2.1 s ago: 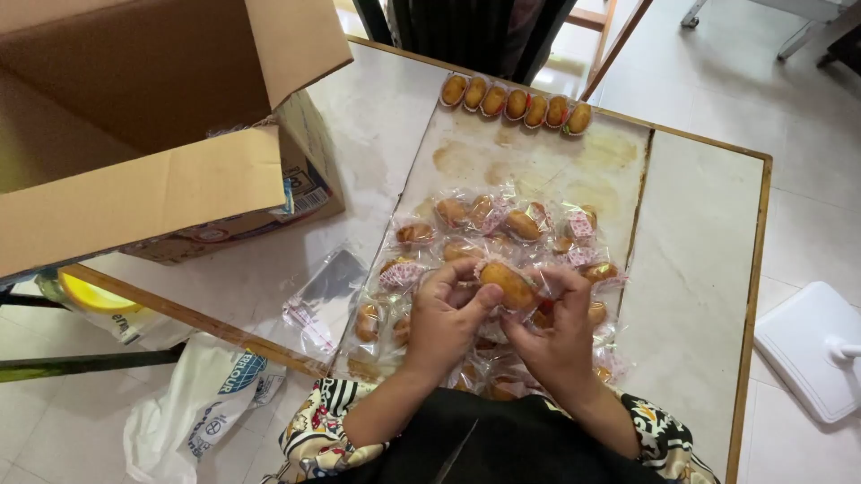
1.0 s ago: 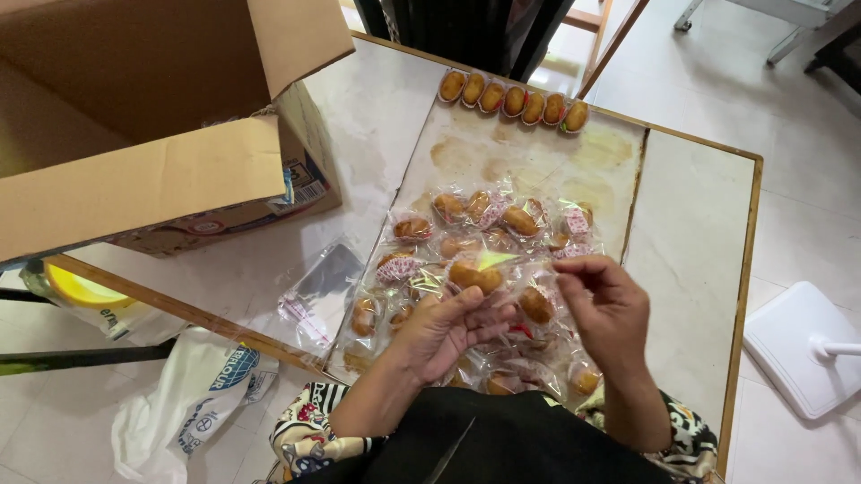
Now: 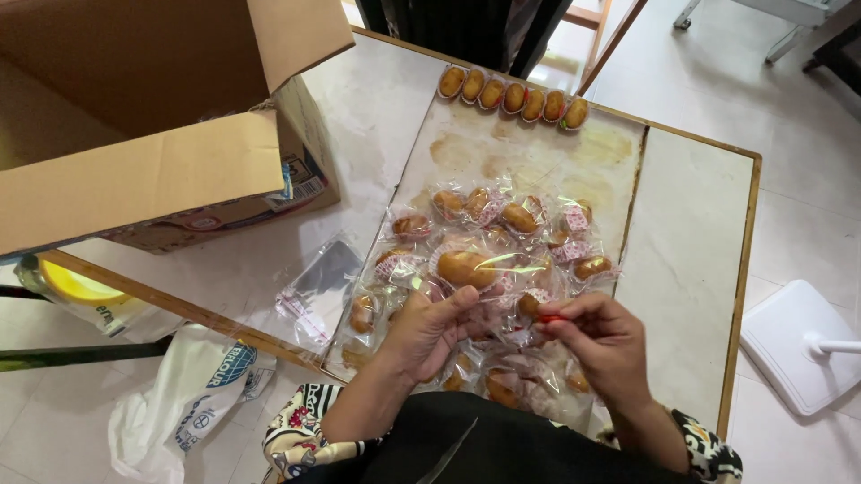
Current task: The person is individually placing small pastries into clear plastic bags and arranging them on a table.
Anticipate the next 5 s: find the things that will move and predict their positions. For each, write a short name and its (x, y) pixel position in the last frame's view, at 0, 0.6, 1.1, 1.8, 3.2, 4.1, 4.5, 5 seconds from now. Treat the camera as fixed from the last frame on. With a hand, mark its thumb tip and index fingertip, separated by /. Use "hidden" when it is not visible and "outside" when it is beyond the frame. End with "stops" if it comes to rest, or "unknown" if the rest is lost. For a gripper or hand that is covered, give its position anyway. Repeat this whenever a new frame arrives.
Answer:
golden pastry in paper liner: (465, 268) (491, 282) (493, 288) (497, 301) (481, 285) (483, 285) (474, 302) (466, 319)
clear plastic bag: (478, 269) (499, 284) (508, 291) (502, 303) (487, 280) (500, 275) (485, 293) (486, 304)
small red chili: (548, 319) (535, 300) (500, 304) (482, 310) hidden hidden hidden hidden
left hand: (476, 293)/(473, 275) (500, 311)/(504, 290) (497, 317)/(501, 294) (470, 301)/(495, 318) (466, 277)/(474, 256) (504, 298)/(511, 273) (458, 277)/(461, 267) (493, 309)/(498, 301)
right hand: (551, 327)/(558, 318) (550, 306)/(558, 305) (512, 309)/(520, 301) (519, 312)/(525, 308) (526, 301)/(515, 281) (503, 297)/(508, 280) (551, 300)/(552, 302) (500, 290)/(502, 300)

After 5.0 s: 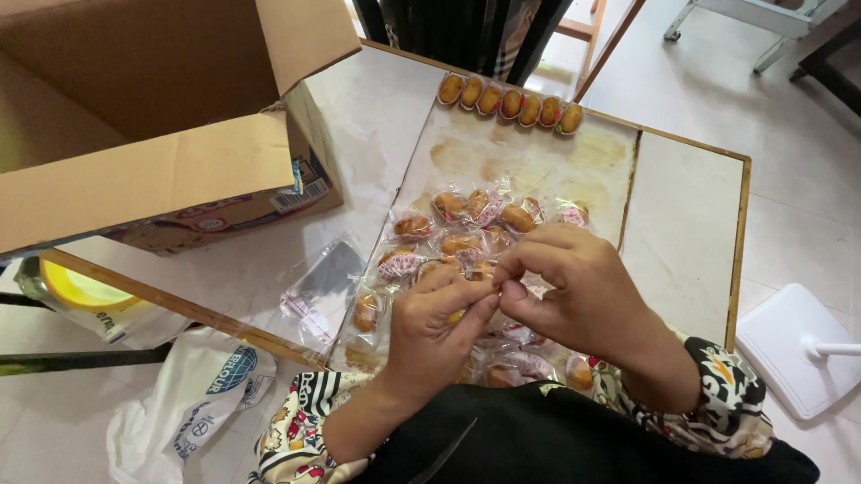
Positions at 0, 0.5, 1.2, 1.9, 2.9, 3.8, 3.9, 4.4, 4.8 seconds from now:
golden pastry in paper liner: (471, 307) (482, 307) (497, 307) hidden hidden (481, 308) (480, 302) (523, 304) (546, 305)
clear plastic bag: (490, 292) (502, 289) (505, 297) (498, 294) (511, 307) (488, 298) (489, 293) (534, 288) (550, 285)
left hand: (496, 296)/(501, 289) (502, 299)/(504, 281) (491, 295)/(493, 288) (495, 302)/(501, 292) (505, 307)/(515, 292) (438, 286)/(440, 276) (442, 286)/(439, 283) (515, 314)/(515, 252) (443, 279)/(537, 272)
right hand: (503, 278)/(504, 287) (503, 285)/(510, 263) (558, 275)/(550, 278) (500, 289)/(508, 294) (515, 288)/(519, 300) (515, 288)/(491, 255) (523, 278)/(503, 242) (541, 254)/(539, 241) (565, 235)/(574, 216)

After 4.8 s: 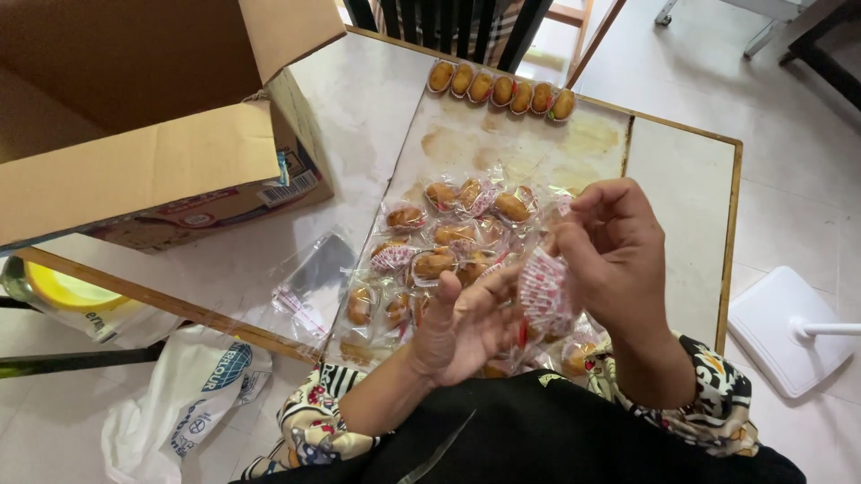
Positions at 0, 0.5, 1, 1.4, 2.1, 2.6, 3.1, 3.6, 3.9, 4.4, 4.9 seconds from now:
golden pastry in paper liner: (542, 296) (479, 259) (479, 261) (482, 270) (477, 268) (476, 264) (483, 277) (487, 281) (487, 276) (490, 279) (477, 264)
clear plastic bag: (546, 276) (513, 261) (510, 260) (502, 258) (510, 261) (505, 258) (508, 267) (510, 270) (504, 270) (505, 277) (493, 270)
left hand: (437, 272)/(533, 263) (461, 260)/(459, 221) (453, 261)/(459, 233) (463, 264)/(466, 247) (456, 274)/(464, 235) (454, 269)/(464, 235) (458, 276)/(467, 240) (470, 293)/(480, 251) (473, 285)/(478, 252) (477, 282)/(464, 265) (480, 289)/(460, 250)
right hand: (561, 225)/(570, 205) (558, 254)/(583, 231) (538, 254)/(542, 244) (534, 252)/(536, 249) (517, 260)/(535, 233) (526, 258)/(523, 236) (524, 266)/(526, 252) (516, 252)/(532, 254) (504, 268)/(525, 257) (499, 298)/(512, 281) (494, 305)/(496, 280)

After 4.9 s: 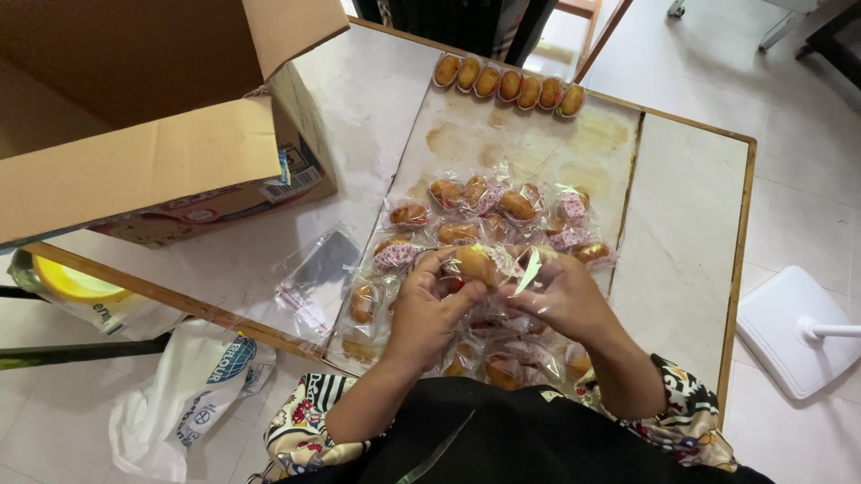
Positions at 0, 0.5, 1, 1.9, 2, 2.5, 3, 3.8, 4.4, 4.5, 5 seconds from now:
golden pastry in paper liner: (480, 265) (479, 259) (486, 258) (466, 263) (463, 264) (455, 282) (458, 293) (499, 305) (498, 323) (510, 321) (511, 314)
clear plastic bag: (496, 272) (482, 268) (473, 269) (468, 269) (467, 271) (467, 293) (469, 305) (507, 294) (502, 311) (509, 308) (511, 306)
small red chili: (456, 284) (457, 286) (466, 291) hidden hidden hidden hidden (500, 324) (502, 344) (517, 340) (512, 294)
left hand: (483, 291)/(464, 250) (397, 257)/(465, 246) (411, 258)/(472, 242) (398, 251)/(479, 244) (395, 253)/(481, 245) (413, 266)/(498, 270) (431, 281)/(492, 285) (485, 287)/(491, 274) (460, 288)/(468, 264) (505, 330)/(499, 245) (496, 283)/(511, 276)
right hand: (497, 307)/(500, 281) (516, 268)/(514, 291) (492, 283)/(493, 279) (514, 274)/(506, 242) (514, 304)/(547, 251) (522, 286)/(518, 284) (507, 308)/(494, 310) (557, 282)/(549, 249) (540, 285)/(527, 263) (553, 279)/(540, 259) (582, 309)/(549, 305)

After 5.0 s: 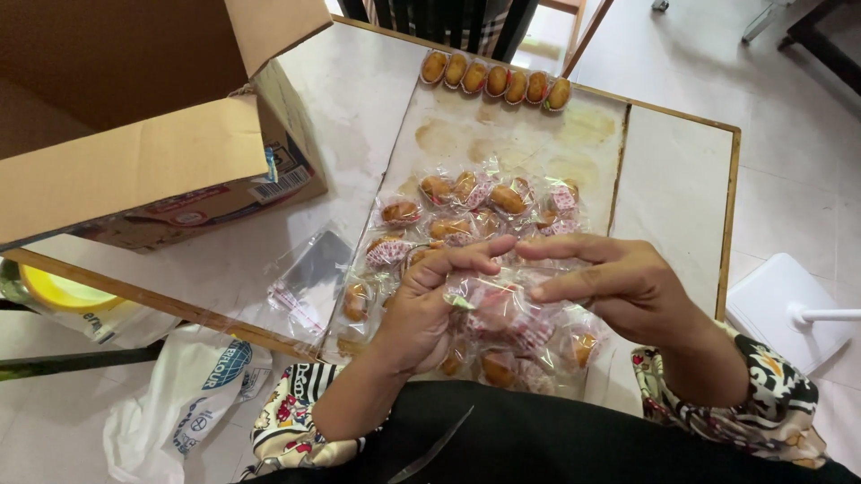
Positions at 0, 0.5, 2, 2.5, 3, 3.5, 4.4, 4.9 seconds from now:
golden pastry in paper liner: (500, 308) (498, 294) (420, 310) stops
clear plastic bag: (500, 300) (497, 286) (423, 314) stops
small red chili: (500, 288) (499, 282) (414, 315) stops
clear plastic bag: hidden hidden (323, 275) (313, 241) (424, 188) (434, 174) (414, 163) (411, 160)
golden pastry in paper liner with green chili: (558, 93) (558, 93) (558, 93) (558, 93) (558, 93) (559, 90) (557, 123) (517, 180)
left hand: (485, 277)/(499, 270) (483, 283)/(462, 237) (319, 274)/(300, 260) (318, 245)/(298, 233) (419, 216)/(414, 169) (438, 200)/(427, 192) (420, 193)/(412, 185) (416, 178)/(409, 177)
right hand: (569, 300)/(537, 297) (551, 284)/(536, 300) (463, 334)/(434, 324) (429, 315)/(422, 297) (418, 208)/(435, 149) (539, 100)/(548, 93) (540, 124)/(571, 96) (508, 182)/(520, 153)

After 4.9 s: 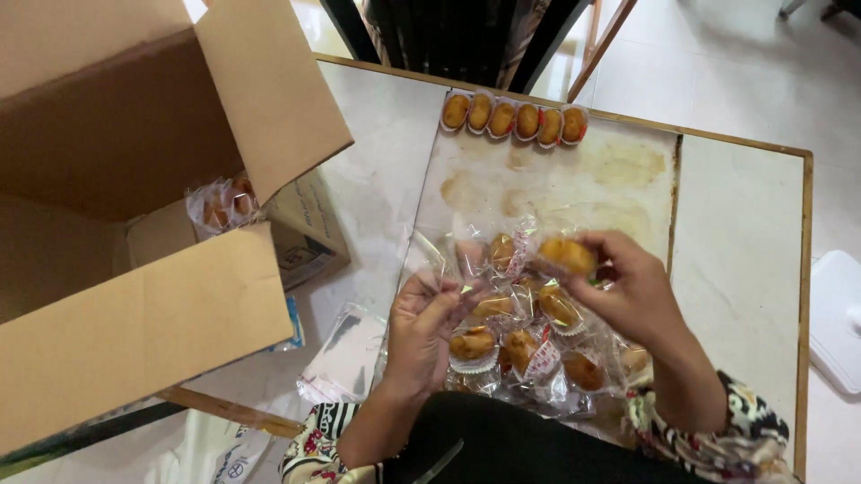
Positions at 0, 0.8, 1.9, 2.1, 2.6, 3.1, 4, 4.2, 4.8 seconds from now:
clear plastic bag: (451, 266) (473, 366) (438, 363) (435, 361) (413, 333) (438, 342) (460, 335) (468, 352) (471, 338)
golden pastry in paper liner with green chili: (566, 255) (545, 391) (543, 374) (541, 375) (525, 398) (536, 388) (537, 397) (541, 390) (531, 392)
left hand: (458, 289)/(449, 286) (483, 433)/(469, 377) (475, 385)/(469, 397) (477, 385)/(472, 393) (478, 387)/(468, 376) (497, 397)/(480, 379) (480, 392)/(496, 389) (469, 392)/(489, 391) (512, 421)/(494, 361)
right hand: (564, 280)/(576, 244) (542, 442)/(538, 396) (550, 418)/(552, 386) (548, 416)/(554, 385) (527, 440)/(531, 396) (538, 431)/(547, 392) (541, 442)/(548, 397) (546, 433)/(554, 391) (531, 436)/(554, 403)

